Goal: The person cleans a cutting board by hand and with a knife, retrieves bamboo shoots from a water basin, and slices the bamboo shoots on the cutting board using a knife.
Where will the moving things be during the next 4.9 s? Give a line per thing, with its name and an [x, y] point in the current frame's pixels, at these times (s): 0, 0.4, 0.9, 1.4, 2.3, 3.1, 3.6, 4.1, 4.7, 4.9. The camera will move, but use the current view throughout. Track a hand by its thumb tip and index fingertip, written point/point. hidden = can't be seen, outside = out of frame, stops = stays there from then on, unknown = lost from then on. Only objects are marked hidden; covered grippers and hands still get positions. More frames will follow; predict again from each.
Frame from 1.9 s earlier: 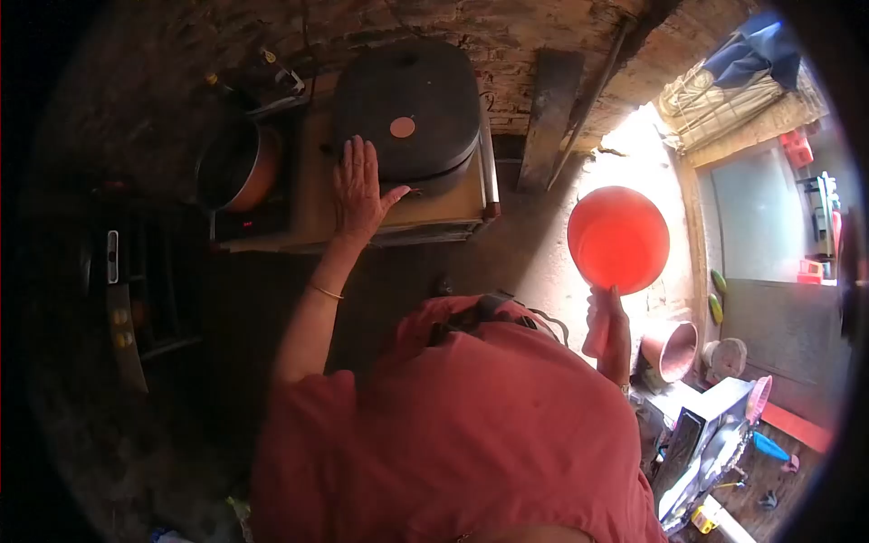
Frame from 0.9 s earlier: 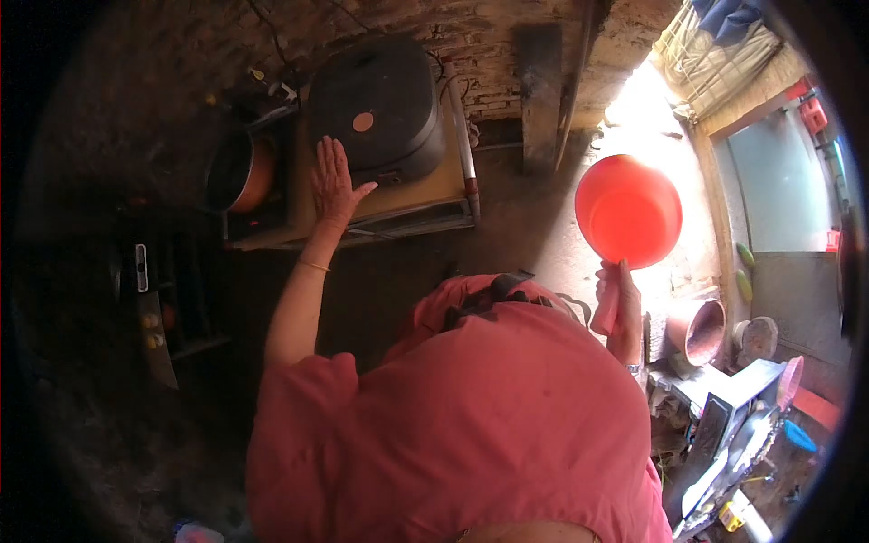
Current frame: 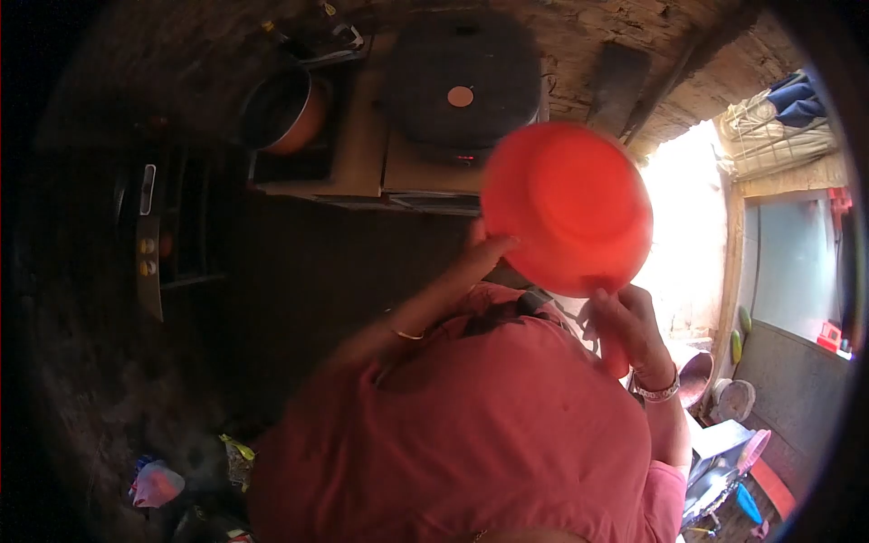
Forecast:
red plastic water ladle: [568, 212] [355, 174] [364, 173] [370, 161] hidden hidden hidden hidden hidden hidden
left hand: [525, 238]/[521, 218] [335, 212]/[336, 201] [340, 200]/[346, 203] [368, 176]/[371, 184] [567, 305]/[560, 306] [631, 322]/[625, 315] [629, 401]/[625, 395] [628, 425]/[626, 417] [648, 465]/[648, 459] [650, 466]/[649, 460]
right hand: [598, 289]/[590, 304] [448, 213]/[458, 194] [546, 288]/[554, 283] [568, 344]/[569, 346] [598, 486]/[599, 475] [641, 502]/[639, 495] outside/[627, 536] outside outside outside

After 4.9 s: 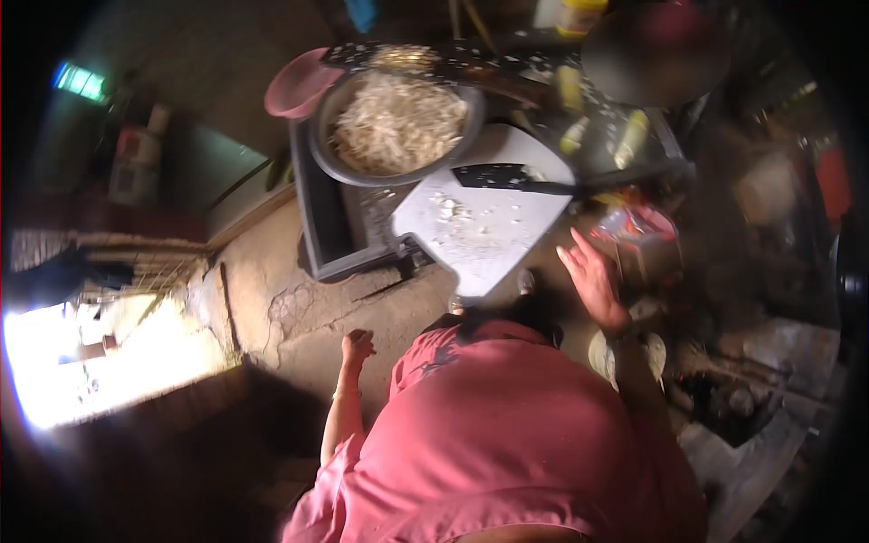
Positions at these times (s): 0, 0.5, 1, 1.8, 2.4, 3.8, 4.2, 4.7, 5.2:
black-handled cleaver: [500, 178] [500, 178] [504, 179] [545, 181] [547, 185] [520, 214] [486, 189] [511, 193] [487, 217]
left hand: [374, 332]/[373, 332] [443, 331]/[441, 334] [441, 298]/[440, 301] [450, 258]/[449, 259] [457, 263]/[455, 262] [447, 216]/[449, 211] [439, 196]/[434, 190] [445, 235]/[436, 221] [462, 228]/[445, 219]
right hand: [562, 254]/[573, 231] [556, 181]/[564, 173] [540, 197]/[544, 194] [572, 210]/[573, 221] [574, 209]/[571, 222] [558, 226]/[559, 240] [521, 194]/[526, 205] [549, 204]/[552, 219] [525, 228]/[529, 242]

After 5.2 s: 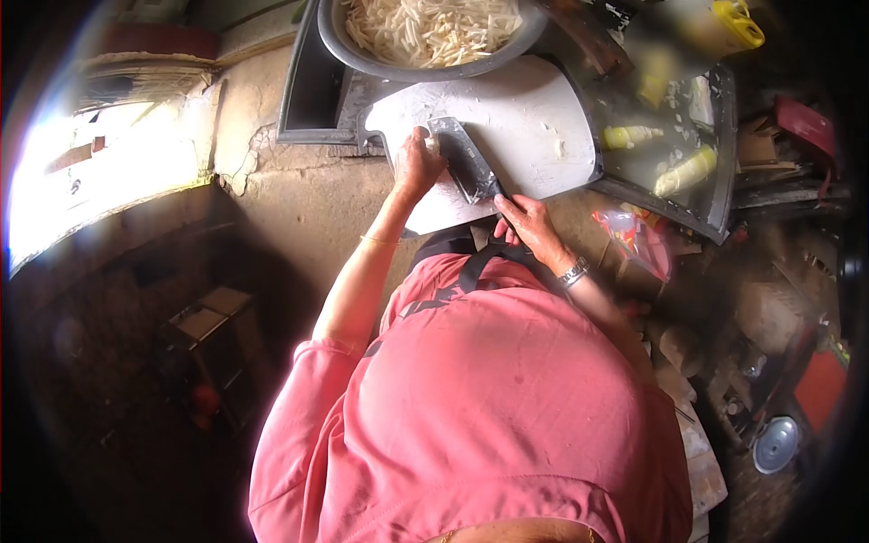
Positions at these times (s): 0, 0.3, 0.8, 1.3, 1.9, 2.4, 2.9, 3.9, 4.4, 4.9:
black-handled cleaver: [466, 162] [456, 157] [468, 34] [614, 171] [588, 188] [556, 161] [503, 69] [601, 182] [593, 204] [591, 210]
white cutting board: [481, 143] [481, 143] [481, 143] [481, 143] [481, 143] [481, 143] [481, 143] [472, 140] [470, 149] [425, 186]
small pile of bamboo shreds: [432, 143] [428, 139] [426, 9] hidden hidden hidden hidden hidden hidden hidden
left hand: [439, 154]/[426, 137] [427, 144]/[421, 133] [426, 0]/outside [385, 122]/[382, 126] [489, 163]/[488, 158] [529, 139]/[522, 123] [465, 8]/[443, 3] [393, 154]/[384, 169] [390, 159]/[397, 188] [352, 216]/[364, 211]
right hand: [499, 199]/[498, 213] [495, 186]/[496, 208] [511, 81]/[500, 108] [633, 230]/[610, 223] [606, 238]/[590, 236] [581, 206]/[562, 207] [561, 123]/[528, 131] [622, 242]/[600, 236] [612, 256]/[592, 252] [613, 258]/[594, 255]

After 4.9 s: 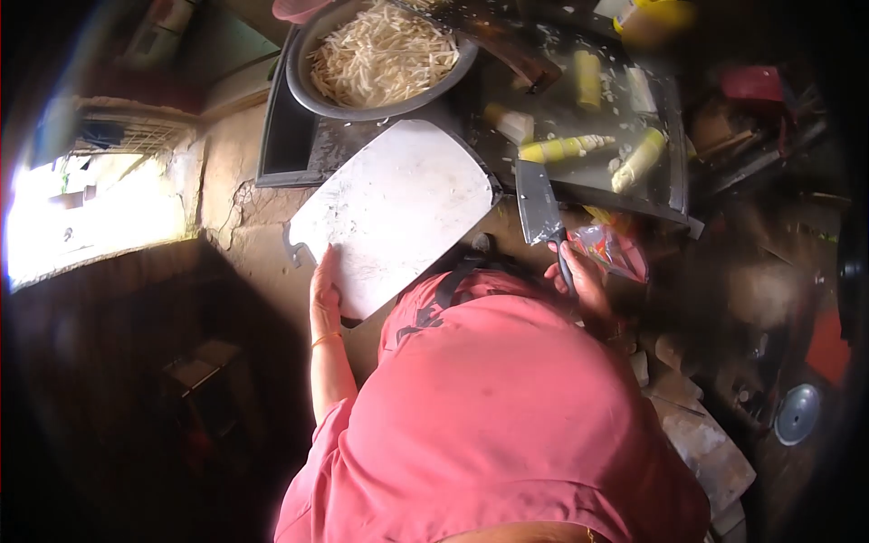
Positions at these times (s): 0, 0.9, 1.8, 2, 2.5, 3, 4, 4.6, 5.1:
black-handled cleaver: [539, 205] [533, 199] [499, 213] [452, 198] [383, 171] [400, 156] [433, 123] [407, 152] [449, 203]
white cutting board: [391, 216] [254, 254] [220, 225] [218, 224] [225, 214] [246, 202] [239, 193] [244, 195] [240, 208]
left hand: [326, 246]/[337, 243] [249, 314]/[252, 302] [231, 306]/[231, 285] [232, 298]/[240, 278] [253, 268]/[261, 254] [282, 261]/[298, 253] [281, 247]/[293, 250] [275, 227]/[282, 225] [259, 251]/[258, 246]
right hand: [568, 244]/[552, 249] [562, 243]/[547, 248] [543, 262]/[535, 260] [511, 243]/[503, 221] [450, 206]/[440, 176] [456, 184]/[444, 160] [463, 132]/[455, 119] [490, 190]/[474, 177] [497, 265]/[494, 260]

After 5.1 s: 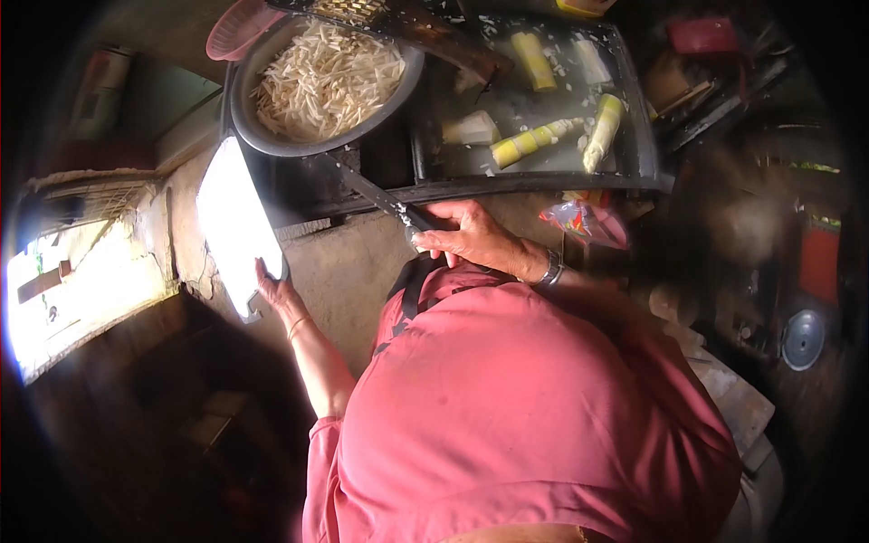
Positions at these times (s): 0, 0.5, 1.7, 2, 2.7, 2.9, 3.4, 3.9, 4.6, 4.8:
black-handled cleaver: [377, 197] [549, 189] [482, 182] [471, 180] [644, 171] [672, 186] [667, 207] [664, 168] [644, 151] [644, 152]
white cutting board: [239, 225] [291, 305] [405, 203] [392, 198] [410, 187] stops
small pale bamboo piece: hidden hidden hidden [586, 142] [586, 142] [586, 142] [596, 140] [619, 131] [605, 129] [604, 132]
left hand: [255, 261]/[255, 257] [328, 382]/[313, 371] [357, 254]/[361, 246] [339, 239]/[344, 240] [416, 179]/[398, 173] [584, 156]/[577, 149] [593, 140]/[592, 139] [614, 134]/[619, 127] [605, 123]/[605, 126] [604, 125]/[604, 128]
right hand: [418, 240]/[422, 239] [573, 240]/[569, 241] [511, 232]/[508, 227] [499, 232]/[497, 219] [653, 217]/[646, 219] [675, 227]/[668, 230] [668, 253]/[662, 247] [670, 215]/[664, 216] [655, 197]/[648, 189] unknown

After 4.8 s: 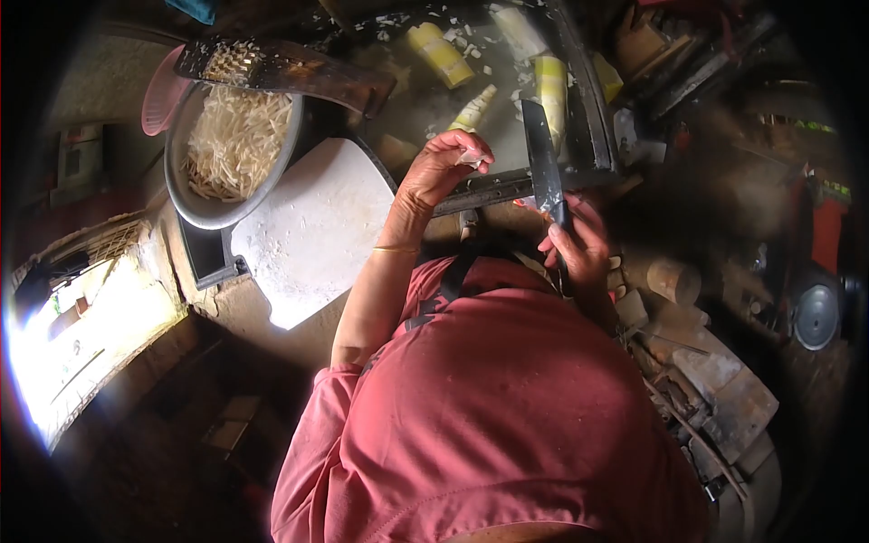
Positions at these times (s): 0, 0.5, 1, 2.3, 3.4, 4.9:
black-handled cleaver: [544, 163] [544, 167] [541, 173] [586, 185] [603, 198] [547, 180]
long tapered bamboo shoot: [468, 117] [468, 117] [468, 117] [468, 117] [468, 117] [485, 84]
small pale bamboo piece: [470, 159] [476, 150] [478, 150] [488, 161] hidden hidden
left hand: [470, 149]/[472, 152] [470, 150]/[476, 144] [472, 158]/[481, 145] [487, 171]/[489, 160] [500, 176]/[496, 159] [493, 126]/[478, 73]

